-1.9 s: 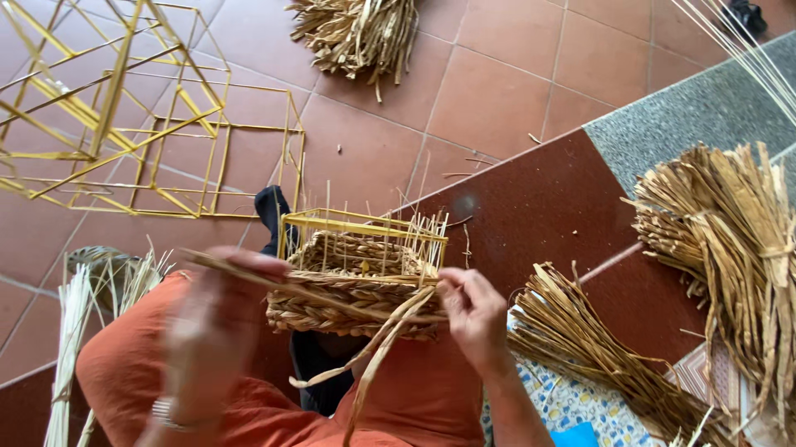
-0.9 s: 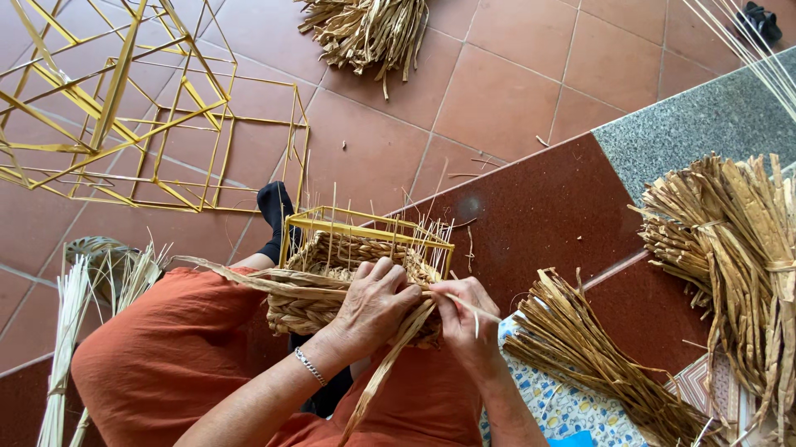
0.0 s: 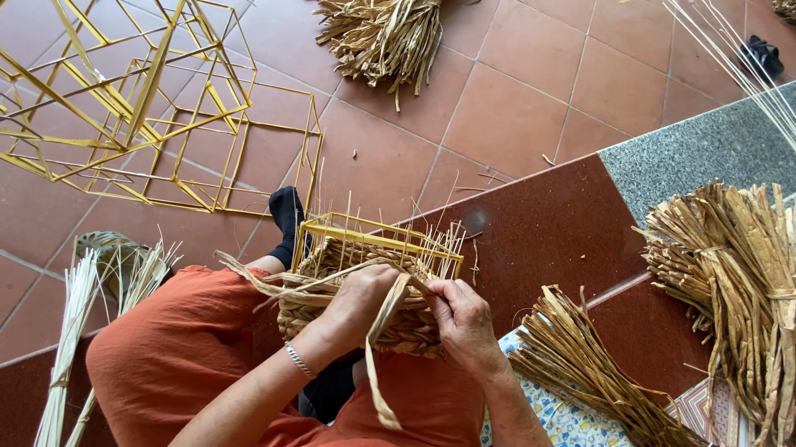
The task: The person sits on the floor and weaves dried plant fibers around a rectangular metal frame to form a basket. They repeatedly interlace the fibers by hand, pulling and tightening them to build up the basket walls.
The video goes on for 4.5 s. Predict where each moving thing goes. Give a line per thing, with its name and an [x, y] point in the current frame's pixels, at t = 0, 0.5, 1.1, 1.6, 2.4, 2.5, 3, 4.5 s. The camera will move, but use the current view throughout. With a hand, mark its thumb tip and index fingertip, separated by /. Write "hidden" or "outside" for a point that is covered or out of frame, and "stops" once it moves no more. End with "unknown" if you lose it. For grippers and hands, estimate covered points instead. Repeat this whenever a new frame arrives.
left hand: [405, 295]/[405, 280] [404, 305]/[406, 301] [358, 306]/[366, 288] [310, 303]/[311, 269] [384, 313]/[390, 297] [385, 294]/[386, 287] [371, 295]/[385, 302] [312, 321]/[320, 288]
right hand: [430, 294]/[427, 288] [427, 294]/[422, 285] [419, 291]/[424, 294] [420, 288]/[442, 267] [417, 295]/[413, 288] [418, 296]/[414, 289] [406, 294]/[404, 283] [386, 312]/[385, 302]

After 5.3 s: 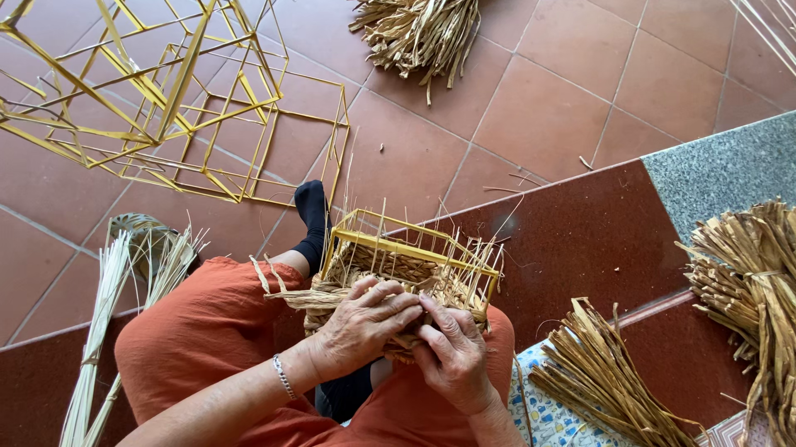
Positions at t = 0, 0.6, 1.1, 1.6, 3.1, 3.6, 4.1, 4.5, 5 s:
woven basket on yellow metal frame: [403, 288] [401, 298] [398, 306] [399, 307] [413, 285] [412, 289] [406, 287] [406, 290] [402, 292]
left hand: [399, 342]/[419, 308] [396, 223]/[402, 219] [408, 324]/[428, 332] [377, 276]/[385, 270] [390, 312]/[391, 288] [395, 302]/[393, 282] [407, 304]/[417, 285] [386, 304]/[378, 326] [333, 282]/[333, 278]
right hand: [415, 339]/[422, 328] [398, 352]/[420, 341] [403, 356]/[419, 345] [421, 339]/[431, 326] [424, 273]/[417, 263] [427, 268]/[438, 246] [411, 297]/[408, 281] [410, 248]/[425, 254] [453, 265]/[460, 247]

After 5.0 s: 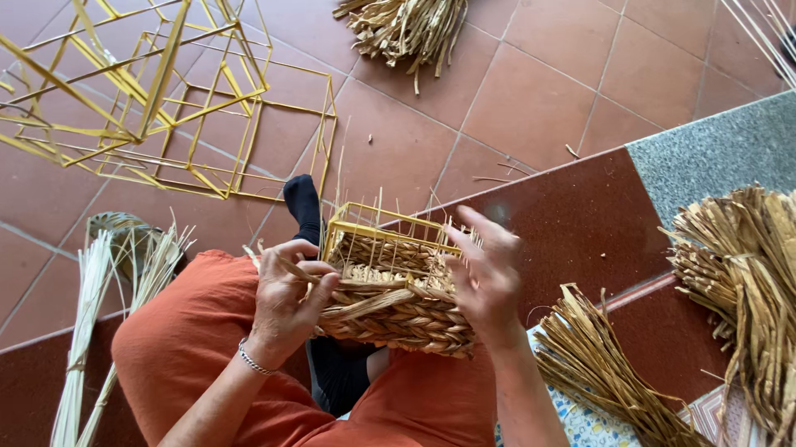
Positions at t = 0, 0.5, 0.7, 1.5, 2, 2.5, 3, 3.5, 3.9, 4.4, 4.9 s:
woven basket on yellow metal frame: [398, 286] [396, 285] [398, 280] [405, 290] [386, 297] [371, 292] [384, 292] [403, 296] [409, 294] [411, 290] [412, 288]
dried fiber strand with thin curling tip: hidden hidden hidden hidden hidden hidden hidden [463, 360] [268, 324] [257, 289] [277, 292]
left hand: [328, 279]/[327, 274] [318, 267]/[320, 267] [315, 264]/[318, 267] [316, 283]/[329, 298] [279, 290]/[289, 290] [242, 292]/[236, 290] [302, 313]/[298, 315] [447, 371]/[454, 347] [221, 306]/[235, 300] [390, 307]/[394, 295] [408, 316]/[411, 291]
right hand: [448, 257]/[454, 240] [433, 363]/[473, 288] [436, 348]/[469, 292] [419, 356]/[425, 288] [465, 347]/[476, 329] [527, 368]/[537, 358] [527, 361]/[534, 357] [462, 370]/[463, 371] [418, 319]/[415, 307] [425, 322]/[419, 317] [419, 302]/[417, 295]

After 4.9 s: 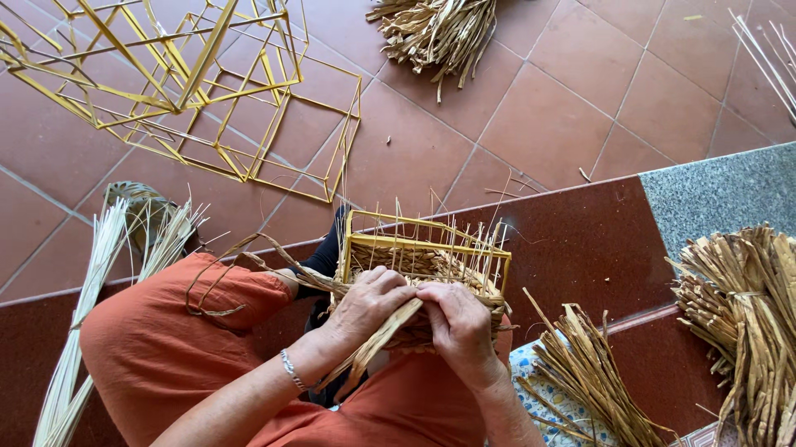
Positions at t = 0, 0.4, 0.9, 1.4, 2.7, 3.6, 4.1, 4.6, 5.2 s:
dried fiber strand with thin curling tip: [289, 273] [294, 274] [288, 272] [232, 314] [324, 253] [346, 208] [385, 182] hidden hidden
left hand: [412, 313]/[418, 288] [408, 280]/[407, 259] [413, 338]/[416, 323] [336, 301]/[325, 294] [365, 351]/[379, 327] [262, 245]/[265, 233] [406, 264]/[395, 261] [349, 260]/[361, 270] [357, 282]/[359, 271]
right hand: [425, 299]/[424, 292] [428, 291]/[426, 282] [420, 286]/[420, 280] [411, 283]/[416, 280] [410, 299]/[408, 288] [415, 286]/[414, 282] [419, 292]/[420, 287] [406, 289]/[406, 277] [391, 288]/[398, 286]

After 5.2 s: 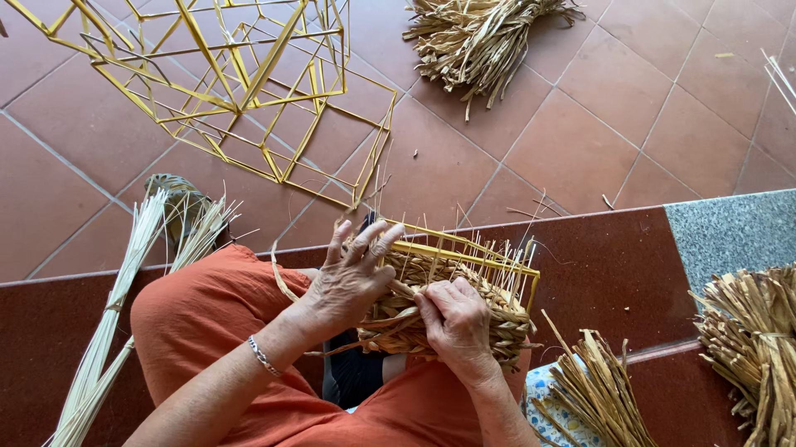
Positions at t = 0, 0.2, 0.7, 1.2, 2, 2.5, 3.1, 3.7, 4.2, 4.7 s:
left hand: [383, 287]/[386, 276] [379, 309]/[384, 296] [373, 360]/[381, 338] [382, 311]/[373, 271] [370, 338]/[370, 305] [357, 290]/[368, 272] [406, 281]/[391, 280] [391, 310]/[392, 302] [371, 287]/[375, 268] [376, 323]/[360, 282]
right hand: [417, 296]/[423, 294] [424, 293]/[429, 294] [423, 292]/[431, 293] [424, 292]/[431, 292] [419, 289]/[418, 282] [414, 299]/[412, 282] [424, 290]/[420, 284] [412, 282]/[412, 275] [404, 285]/[408, 285] [403, 283]/[406, 272]

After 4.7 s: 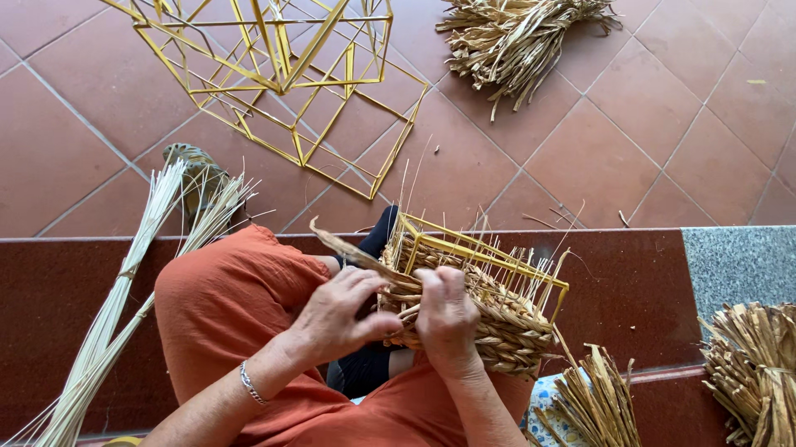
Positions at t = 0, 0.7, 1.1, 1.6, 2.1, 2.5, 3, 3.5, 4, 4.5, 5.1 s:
woven basket on yellow metal frame: [470, 298] [468, 296] [471, 297] [471, 295] [473, 296] [466, 294] [454, 301] [451, 299] [424, 299] stops
dried brown fiber strand: [572, 360] [572, 360] [572, 360] [572, 360] [572, 360] [572, 360] [572, 360] [572, 360] [576, 374] [535, 368] [561, 351]
left hand: [393, 319]/[380, 276] [384, 283]/[391, 271] [399, 276]/[399, 264] [414, 267]/[422, 266] [418, 268]/[428, 259] [386, 269]/[387, 262] [325, 246]/[336, 254] [294, 223]/[320, 228] [319, 262]/[325, 256] [282, 254]/[283, 246] [324, 293]/[323, 285]
right hand: [423, 282]/[427, 271] [415, 292]/[415, 277] [424, 281]/[426, 269] [424, 271]/[429, 259] [395, 284]/[415, 280] [521, 310]/[526, 307] [526, 350]/[534, 340] [519, 342]/[524, 331] [576, 377]/[576, 377] [539, 382]/[538, 382] [556, 380]/[554, 384]

